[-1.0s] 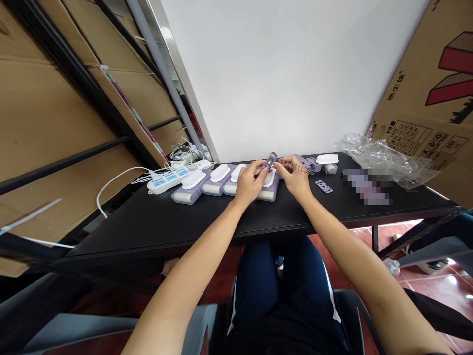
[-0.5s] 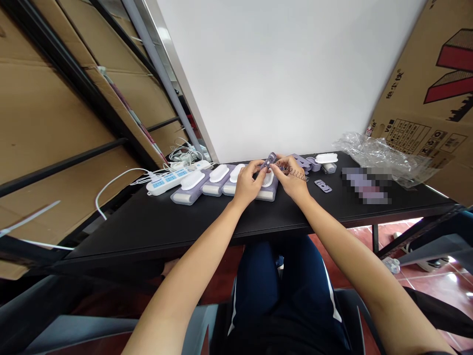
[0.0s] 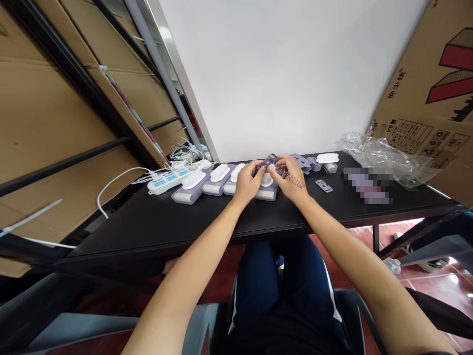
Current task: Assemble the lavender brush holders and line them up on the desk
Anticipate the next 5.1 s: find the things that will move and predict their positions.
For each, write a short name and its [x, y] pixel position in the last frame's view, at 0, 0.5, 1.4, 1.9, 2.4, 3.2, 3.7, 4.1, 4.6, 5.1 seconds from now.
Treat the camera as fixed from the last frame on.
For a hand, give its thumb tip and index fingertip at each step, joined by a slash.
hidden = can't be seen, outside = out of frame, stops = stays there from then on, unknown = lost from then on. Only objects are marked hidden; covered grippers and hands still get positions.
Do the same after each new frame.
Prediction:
lavender holder with white brush: [268, 187] [268, 187] [269, 181] [274, 181] [280, 193] stops
metal coil spring: [291, 178] [270, 187] [303, 163] [317, 143] [299, 151] [259, 144] [264, 145] [269, 146] [277, 160] [276, 161]
small lavender oval plate: [268, 162] [265, 162] [287, 153] [291, 160] [274, 167] [251, 168] [253, 169] [255, 170] [263, 172] [263, 171]
lavender end cap: hidden hidden [278, 171] [278, 171] [278, 171] [278, 171] [277, 171] [294, 153] [300, 147] [298, 149]
left hand: [265, 167]/[267, 165] [259, 165]/[262, 166] [273, 174]/[271, 162] [274, 189]/[279, 166] [278, 181]/[275, 161] [259, 174]/[256, 161] unknown
right hand: [269, 170]/[274, 168] [265, 178]/[265, 170] [289, 156]/[293, 157] [293, 154]/[297, 156] [276, 164]/[278, 165] [279, 165]/[278, 161] [280, 175]/[282, 168] [289, 163]/[291, 149] [294, 159]/[293, 143] [293, 161]/[289, 144]

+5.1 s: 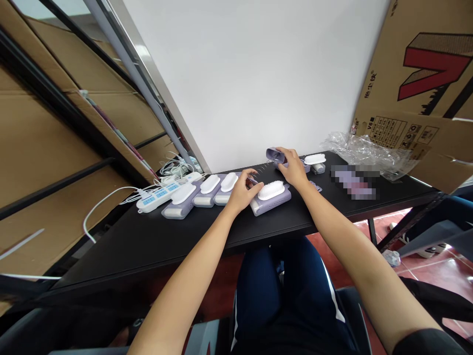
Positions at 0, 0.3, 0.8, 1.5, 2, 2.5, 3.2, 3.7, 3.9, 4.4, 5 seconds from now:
lavender holder with white brush: [271, 198] [271, 198] [271, 198] [271, 198] [271, 198] [271, 198] [257, 178] [257, 177] [256, 177] [257, 179] [258, 180]
metal coil spring: [264, 167] [263, 168] [262, 169] [259, 169] [254, 167] [268, 158] [288, 150] [281, 157] [281, 157] [287, 157] hidden
small lavender oval plate: [252, 178] [251, 179] [250, 179] [243, 178] [241, 174] [254, 165] [278, 148] [269, 162] [269, 163] [281, 163] hidden
lavender end cap: [276, 156] [273, 156] [269, 157] [259, 162] [244, 168] [280, 154] [302, 151] [297, 151] [298, 150] [294, 150] [272, 162]
left hand: [262, 184]/[257, 174] [262, 183]/[257, 173] [260, 184]/[256, 170] [255, 176]/[253, 168] [252, 173]/[251, 168] [259, 177]/[248, 159] [260, 189]/[255, 164] [258, 189]/[256, 164] [259, 188]/[255, 164] [260, 189]/[256, 165] [262, 190]/[257, 166]
right hand: [281, 165]/[275, 149] [281, 166]/[273, 150] [274, 166]/[269, 154] [269, 159]/[267, 149] [263, 165]/[262, 151] [285, 148]/[288, 145] [307, 145]/[302, 148] [301, 144]/[301, 144] [302, 144]/[301, 143] [296, 145]/[297, 141] [272, 159]/[272, 155]

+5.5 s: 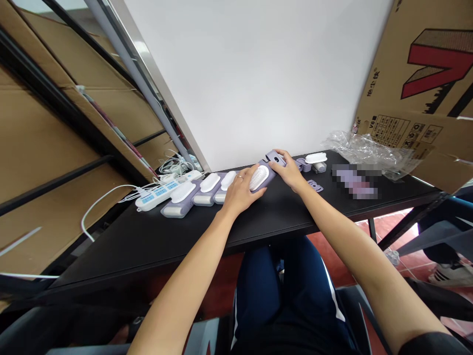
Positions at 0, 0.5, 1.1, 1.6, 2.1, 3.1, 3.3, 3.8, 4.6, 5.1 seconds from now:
lavender end cap: [276, 160] [274, 162] [272, 165] [272, 175] hidden hidden hidden hidden hidden hidden
lavender holder body with slots: [288, 166] [288, 166] [288, 166] [288, 166] [288, 166] [260, 160] [249, 167] stops
lavender end cap: [304, 165] [304, 165] [304, 165] [304, 165] [304, 165] [304, 165] [304, 165] [301, 166] [295, 168] [273, 172]
white oval brush head: [316, 158] [316, 158] [316, 158] [316, 158] [316, 158] [316, 158] [316, 158] [316, 158] [301, 163] [285, 175]
left hand: [263, 189]/[258, 165] [263, 190]/[259, 166] [265, 189]/[259, 166] [262, 189]/[261, 173] [266, 191]/[269, 190] [254, 175]/[255, 174] [251, 173]/[248, 174] [255, 179]/[243, 160] stops
right hand: [269, 162]/[272, 151] [270, 165]/[271, 153] [276, 158]/[269, 156] [274, 175]/[274, 170] [273, 176]/[267, 170] [262, 175]/[270, 166] [254, 190]/[259, 176] [284, 167]/[280, 162] [300, 163]/[302, 160] [300, 160]/[302, 158]

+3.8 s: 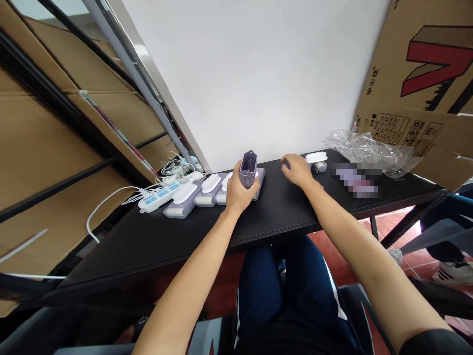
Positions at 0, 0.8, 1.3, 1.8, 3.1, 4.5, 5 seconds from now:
lavender holder body with slots: [248, 170] [249, 170] [248, 170] [248, 169] [259, 173] [256, 174] [255, 174]
lavender end cap: [301, 165] [295, 168] [273, 173] stops
white oval brush head: [316, 157] [301, 162] [284, 175] stops
small white lint roller: [320, 167] hidden hidden [303, 168] [282, 156] [270, 169] [268, 169]
left hand: [256, 179]/[244, 161] [256, 180]/[244, 161] [256, 179]/[245, 161] [256, 179]/[244, 160] [259, 185]/[255, 161] [252, 184]/[251, 160] [253, 184]/[252, 160]
right hand: [284, 166]/[281, 162] [301, 162]/[302, 159] [301, 160]/[302, 158] [303, 171]/[301, 163] [280, 164]/[280, 151] [266, 167]/[272, 163] [266, 168]/[267, 163]

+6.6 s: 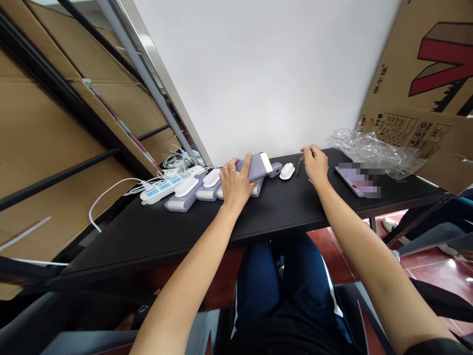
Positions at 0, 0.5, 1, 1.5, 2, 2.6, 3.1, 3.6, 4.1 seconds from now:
lavender holder body with slots: [254, 167] [255, 168] [256, 168] [256, 170] [255, 168] [233, 163] [243, 166] [244, 172] [235, 171]
small white lint roller: [266, 163] [268, 162] [270, 163] [270, 164] [270, 163] [223, 151] [238, 154] hidden hidden
clear plastic cover: [319, 165] [312, 156] [269, 162] [265, 165] [266, 163] [218, 150] [233, 154] hidden hidden
left hand: [253, 178]/[248, 154] [255, 179]/[250, 155] [254, 179]/[252, 155] [255, 180]/[255, 155] [257, 178]/[252, 154] [224, 156]/[237, 156] [239, 157]/[243, 167] [235, 164]/[229, 161] [227, 163]/[229, 158]
right hand: [306, 149]/[300, 152] [311, 161]/[314, 154] [273, 163]/[277, 156] [270, 168]/[269, 152] [271, 170]/[268, 152] [303, 180]/[305, 169] [295, 173]/[298, 166] [310, 173]/[312, 166] [299, 180]/[303, 180]

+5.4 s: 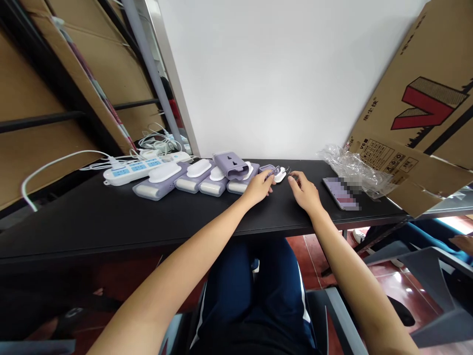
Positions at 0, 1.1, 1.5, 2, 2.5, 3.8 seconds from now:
metal coil spring: [288, 174] [282, 179] [284, 180] [284, 182] [284, 183] hidden
right hand: [289, 180]/[288, 177] [281, 185]/[282, 186] [281, 183]/[285, 186] [279, 185]/[282, 186] [279, 185]/[282, 187] [281, 183]/[284, 189]

